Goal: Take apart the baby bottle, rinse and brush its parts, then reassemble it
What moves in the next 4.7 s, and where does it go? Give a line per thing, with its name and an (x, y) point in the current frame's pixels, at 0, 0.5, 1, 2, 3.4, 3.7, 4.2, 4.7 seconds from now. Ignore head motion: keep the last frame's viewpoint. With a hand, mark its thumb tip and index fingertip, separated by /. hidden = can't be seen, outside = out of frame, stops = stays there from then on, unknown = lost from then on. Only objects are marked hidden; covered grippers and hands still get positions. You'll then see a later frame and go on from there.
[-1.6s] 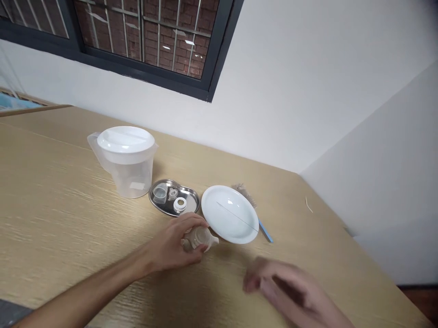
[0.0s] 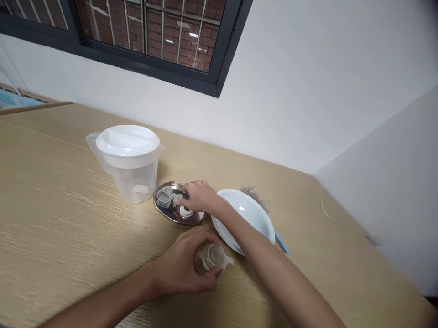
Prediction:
white screw ring: (185, 211) (184, 210) (197, 186) (193, 197) (208, 200) (205, 209) (218, 202) (199, 208)
clear silicone nipple: (177, 199) (177, 199) (177, 199) (177, 199) (197, 199) (194, 209) (189, 199) (189, 202)
left hand: (217, 271)/(221, 249) (217, 271)/(221, 252) (216, 274)/(220, 252) (220, 275)/(222, 251) (186, 208)/(191, 196) (196, 217)/(200, 201) (190, 205)/(186, 189) (190, 211)/(189, 194)
right hand: (178, 201)/(187, 195) (178, 213)/(187, 202) (196, 187)/(191, 182) (191, 204)/(189, 193) (204, 206)/(198, 187) (204, 214)/(194, 195) (220, 210)/(207, 196) (192, 222)/(195, 194)

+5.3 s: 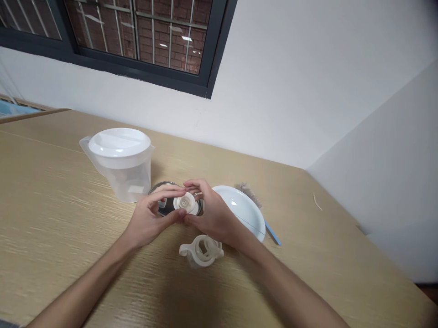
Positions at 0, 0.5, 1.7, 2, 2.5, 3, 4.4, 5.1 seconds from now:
white screw ring: (186, 204) (194, 197) (184, 207) (182, 204) (185, 210) (183, 205) (190, 213) (187, 210)
clear silicone nipple: (185, 202) (194, 196) (183, 205) (181, 204) (184, 208) (183, 206) (189, 212) (187, 210)
left hand: (185, 209)/(186, 194) (183, 211)/(181, 188) (181, 211)/(176, 198) (183, 211)/(176, 195) (182, 214)/(177, 201) (185, 214)/(176, 197) (187, 219)/(186, 206) (188, 221)/(185, 200)
right hand: (179, 216)/(183, 187) (187, 209)/(193, 183) (191, 211)/(192, 206) (190, 212)/(190, 204) (192, 214)/(191, 204) (192, 209)/(189, 202) (185, 214)/(199, 214) (206, 201)/(196, 207)

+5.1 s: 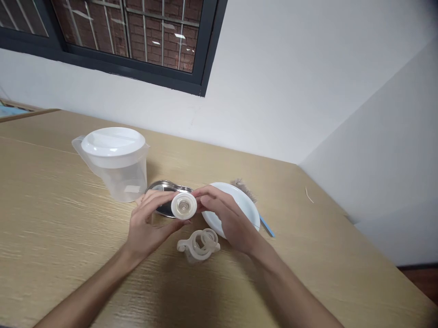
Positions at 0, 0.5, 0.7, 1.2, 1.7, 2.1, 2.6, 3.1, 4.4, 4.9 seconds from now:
clear baby bottle with handles: (198, 246) (198, 246) (198, 246) (194, 244) (194, 255) (194, 254) (195, 253) (197, 249) (194, 252) (196, 255)
white screw ring: (183, 206) (192, 216) (220, 213) (203, 242) (200, 248) (198, 248) (198, 250) (200, 244) (198, 251) (200, 249)
clear silicone nipple: (183, 206) (203, 214) (232, 210) (208, 236) (205, 241) (201, 242) (202, 239) (203, 236) hidden hidden
left hand: (185, 217)/(181, 197) (192, 232)/(179, 190) (202, 262)/(196, 201) (206, 266)/(204, 219) (204, 263)/(203, 223) (202, 257)/(200, 223) (201, 256)/(196, 219) (206, 261)/(195, 215) (203, 256)/(192, 215) unknown
right hand: (201, 197)/(192, 203) (200, 216)/(191, 204) (219, 224)/(216, 204) (205, 250)/(199, 236) (213, 254)/(190, 243) (208, 257)/(193, 248) (180, 246)/(203, 248) (175, 213)/(209, 236) (200, 261)/(193, 241) (189, 243)/(204, 245)

